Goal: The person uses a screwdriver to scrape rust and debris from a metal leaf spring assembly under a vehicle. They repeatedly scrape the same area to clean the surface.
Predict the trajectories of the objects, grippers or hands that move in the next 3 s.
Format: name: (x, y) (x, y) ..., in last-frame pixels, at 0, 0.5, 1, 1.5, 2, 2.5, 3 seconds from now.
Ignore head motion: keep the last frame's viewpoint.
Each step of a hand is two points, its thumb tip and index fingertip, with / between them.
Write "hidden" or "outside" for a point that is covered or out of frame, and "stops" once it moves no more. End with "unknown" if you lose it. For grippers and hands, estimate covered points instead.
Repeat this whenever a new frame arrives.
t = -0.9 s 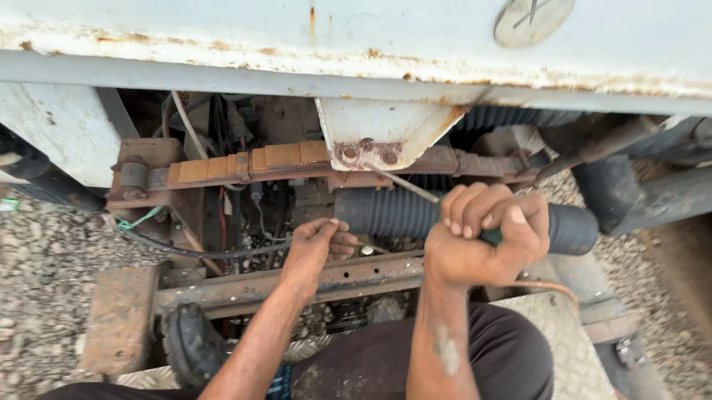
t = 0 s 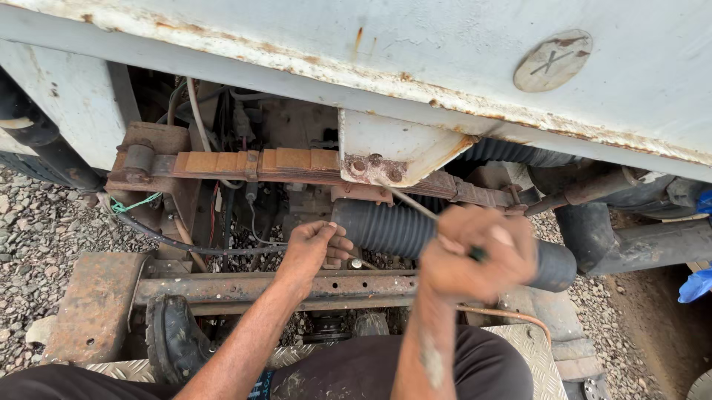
green-handled screwdriver: (436, 219) (423, 212) (421, 214) (430, 218) (438, 216) (420, 204) (430, 211)
right hand: (495, 228)/(480, 240) (478, 229)/(465, 238) (466, 226)/(457, 235) (492, 229)/(477, 241) (486, 223)/(475, 227) (474, 222)/(462, 232) (481, 216)/(467, 226)

